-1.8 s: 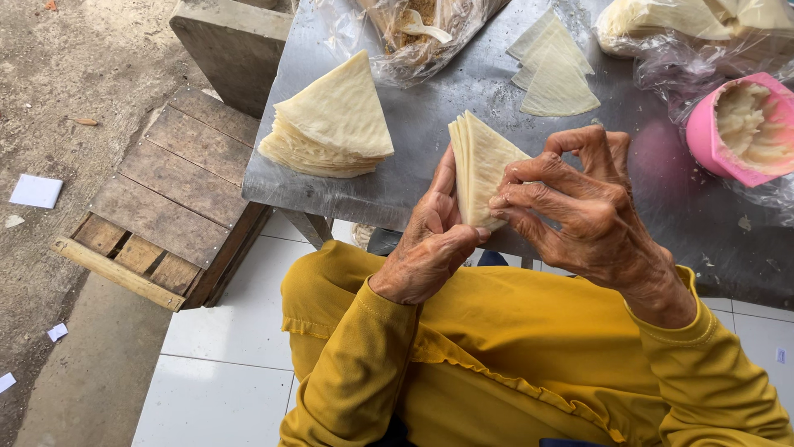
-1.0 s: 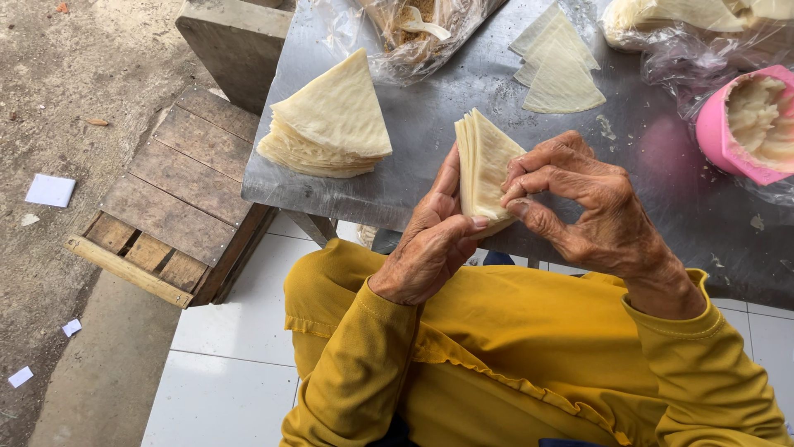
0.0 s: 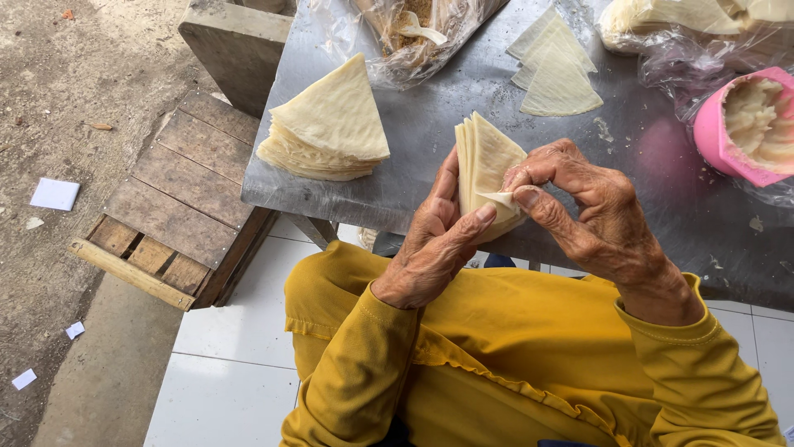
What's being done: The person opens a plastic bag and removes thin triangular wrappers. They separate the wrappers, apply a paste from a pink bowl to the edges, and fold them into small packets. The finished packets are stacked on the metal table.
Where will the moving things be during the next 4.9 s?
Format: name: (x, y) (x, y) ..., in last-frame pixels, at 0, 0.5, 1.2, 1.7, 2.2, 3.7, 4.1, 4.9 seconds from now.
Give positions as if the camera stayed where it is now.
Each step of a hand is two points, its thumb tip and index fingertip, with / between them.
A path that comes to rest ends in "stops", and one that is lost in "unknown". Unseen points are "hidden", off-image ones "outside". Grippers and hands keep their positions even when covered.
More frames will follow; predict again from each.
thin triangular wrapper: (499, 168) (504, 165) (614, 1) (558, 89) (562, 102) stops
thin triangular wrapper: hidden hidden (494, 180) (498, 179) (499, 176) (497, 172) (499, 172) (593, 52)
left hand: (488, 211)/(471, 138) (488, 207)/(468, 141) (479, 205)/(461, 141) (480, 208)/(463, 141) (483, 223)/(465, 140) (490, 232)/(471, 138) (485, 202)/(466, 143) (482, 203)/(468, 142)
right hand: (520, 197)/(515, 188) (526, 191)/(532, 175) outside/(635, 4) (556, 118)/(560, 113) (554, 143)/(567, 102) (509, 211)/(513, 195) (506, 229)/(515, 197) (595, 49)/(611, 54)

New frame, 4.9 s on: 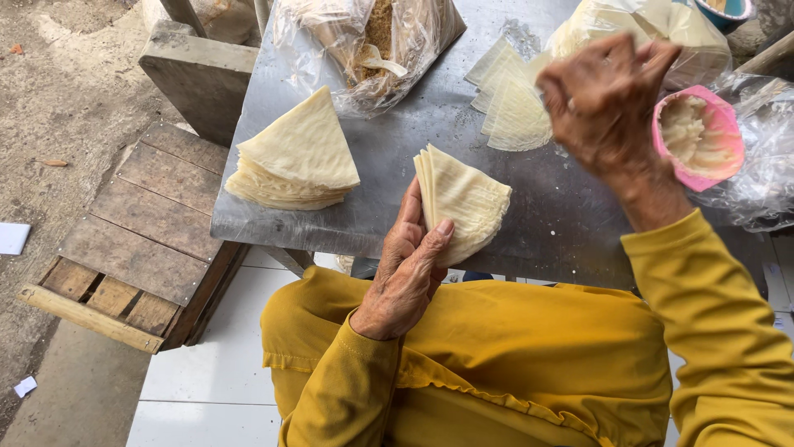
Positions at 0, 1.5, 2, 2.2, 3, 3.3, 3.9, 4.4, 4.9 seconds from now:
small stack of triangular wrappers: (459, 204) (451, 197) (453, 197) (454, 196) (457, 198) (472, 194) (484, 207) (482, 213) (481, 215)
thin triangular wrapper: (541, 77) (524, 135) stops
thin triangular wrapper: (468, 201) (460, 194) (462, 194) (464, 194) (476, 196) (500, 192) (524, 205) (512, 209) (511, 210)
left hand: (451, 223)/(434, 165) (454, 259)/(432, 161) (459, 247)/(435, 161) (455, 244)/(435, 162) (468, 252)/(439, 162) (480, 245)/(451, 162) (495, 237)/(465, 171) (499, 236)/(462, 174) (501, 232)/(465, 173)
right hand: (543, 75)/(557, 79) (467, 241)/(469, 213) (476, 231)/(477, 213) (472, 245)/(472, 221) (481, 226)/(487, 212) (487, 242)/(495, 213) (523, 229)/(521, 221) (502, 272)/(521, 226) (509, 246)/(524, 222)

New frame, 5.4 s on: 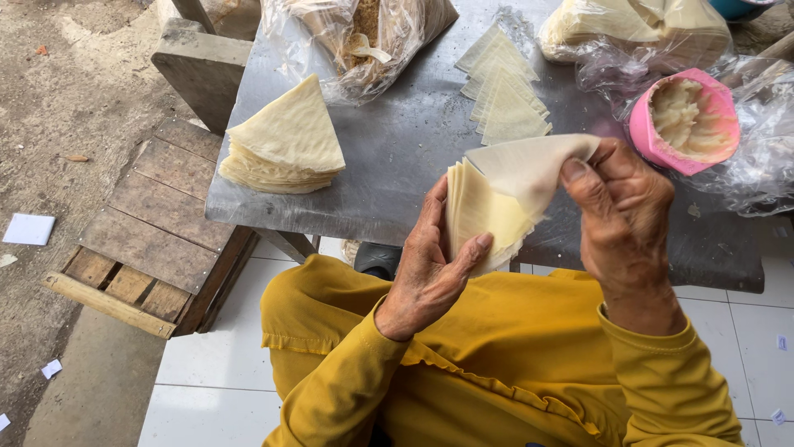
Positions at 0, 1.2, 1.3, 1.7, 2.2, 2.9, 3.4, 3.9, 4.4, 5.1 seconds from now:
small stack of triangular wrappers: (484, 216) (419, 200) (419, 200) (420, 201) (419, 192) (420, 190) (420, 190) (420, 190) (430, 203) (428, 201)
thin triangular wrapper: (531, 165) (521, 125) (518, 124) (513, 125) (503, 141) (503, 141) (503, 141) (503, 141) (503, 141) hidden
thin triangular wrapper: hidden (426, 197) (426, 198) (427, 198) (425, 190) (427, 186) (428, 186) (430, 188) (524, 143) (526, 137)
left hand: (490, 238)/(457, 170) (426, 221)/(389, 158) (426, 223)/(388, 158) (425, 222)/(388, 158) (434, 238)/(389, 153) (424, 254)/(390, 149) (429, 249)/(391, 152) (431, 215)/(395, 152) (429, 221)/(396, 157) (425, 222)/(394, 157)
right hand: (569, 165)/(556, 158) (535, 158)/(527, 144) (532, 158)/(529, 145) (520, 160)/(521, 149) (515, 181)/(534, 142) (442, 225)/(442, 207) (447, 220)/(445, 207) (444, 232)/(450, 211) (573, 118)/(566, 108) (530, 166)/(538, 163)

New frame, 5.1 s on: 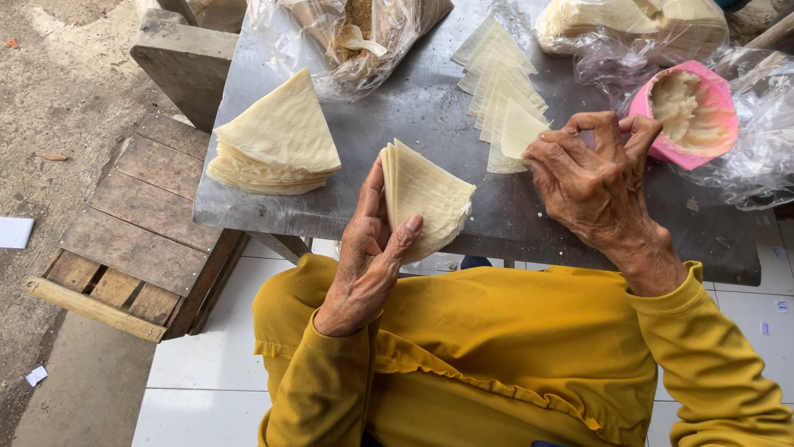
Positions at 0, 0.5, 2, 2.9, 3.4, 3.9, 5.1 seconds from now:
thin triangular wrapper: (522, 132) (522, 145) stops
left hand: (422, 221)/(389, 154) (420, 221)/(386, 154) (424, 228)/(385, 145) (435, 232)/(389, 147) (429, 215)/(394, 148) (426, 214)/(398, 149) (430, 219)/(400, 147)
right hand: (526, 161)/(535, 157) (522, 179)/(531, 167) (445, 227)/(441, 207) (450, 213)/(450, 200) (447, 235)/(456, 206) (457, 222)/(454, 207) (440, 229)/(444, 212)

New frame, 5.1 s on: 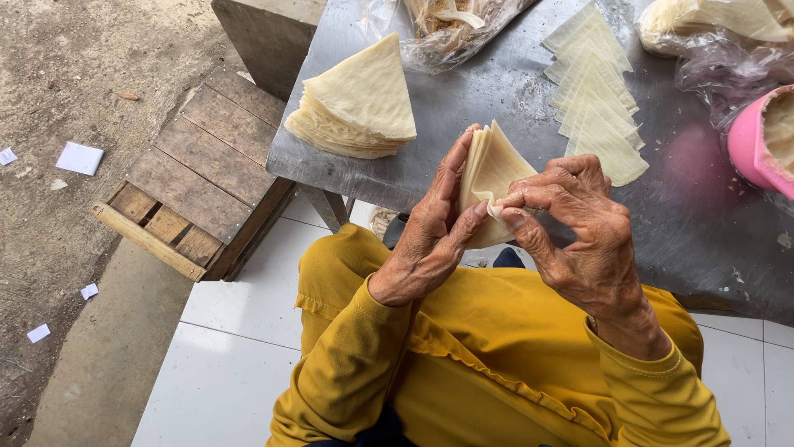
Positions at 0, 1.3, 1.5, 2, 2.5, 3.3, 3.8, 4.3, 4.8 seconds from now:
small stack of triangular wrappers: (490, 179) (491, 179) (492, 180) (494, 184) (497, 191) (498, 205) stops
thin triangular wrapper: (501, 175) (502, 176) (503, 178) (506, 183) (511, 193) (541, 193) (727, 141) (613, 160) (609, 173)
left hand: (489, 208)/(471, 130) (486, 209)/(473, 130) (485, 207)/(474, 131) (495, 224)/(478, 132) (499, 223)/(482, 134) (505, 216)/(482, 148) (498, 221)/(480, 148) stops
right hand: (501, 219)/(508, 203) (496, 215)/(504, 207) (505, 216)/(505, 211) (519, 209)/(514, 206) (544, 193)/(533, 191) (533, 217)/(549, 196) (745, 137)/(739, 119) (617, 176)/(619, 175) (606, 207)/(608, 182)

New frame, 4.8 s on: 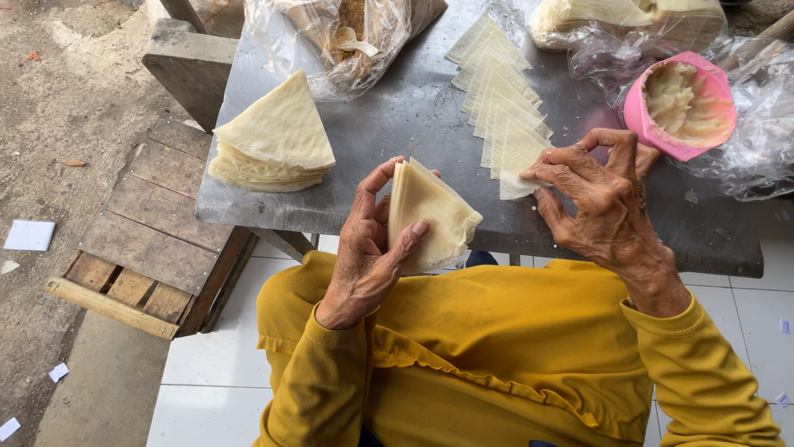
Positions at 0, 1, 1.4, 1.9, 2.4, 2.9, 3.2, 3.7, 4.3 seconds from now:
small stack of triangular wrappers: (429, 216) (424, 204) (429, 209) (428, 210) (428, 206) (419, 198) (417, 198) (419, 198) (431, 215)
thin triangular wrapper: (437, 212) (407, 203) (553, 110) (535, 162) (524, 174) (524, 174) (524, 174) (524, 174) hidden
thin triangular wrapper: hidden hidden (435, 206) (434, 208) (434, 203) (427, 195) (425, 194) (429, 197) (481, 177)
left hand: (432, 229)/(403, 159) (431, 234)/(385, 142) (424, 238)/(381, 143) (421, 238)/(380, 146) (428, 256)/(381, 145) (425, 262)/(386, 142) (428, 258)/(387, 141) (422, 224)/(391, 138) (428, 226)/(396, 145)
right hand: (536, 195)/(532, 173) (464, 208)/(464, 196) (603, 91)/(591, 89) (552, 188)/(553, 178) (540, 211)/(549, 186) (437, 242)/(437, 225) (437, 241)/(441, 225) (442, 235)/(445, 209) (514, 171)/(506, 164)

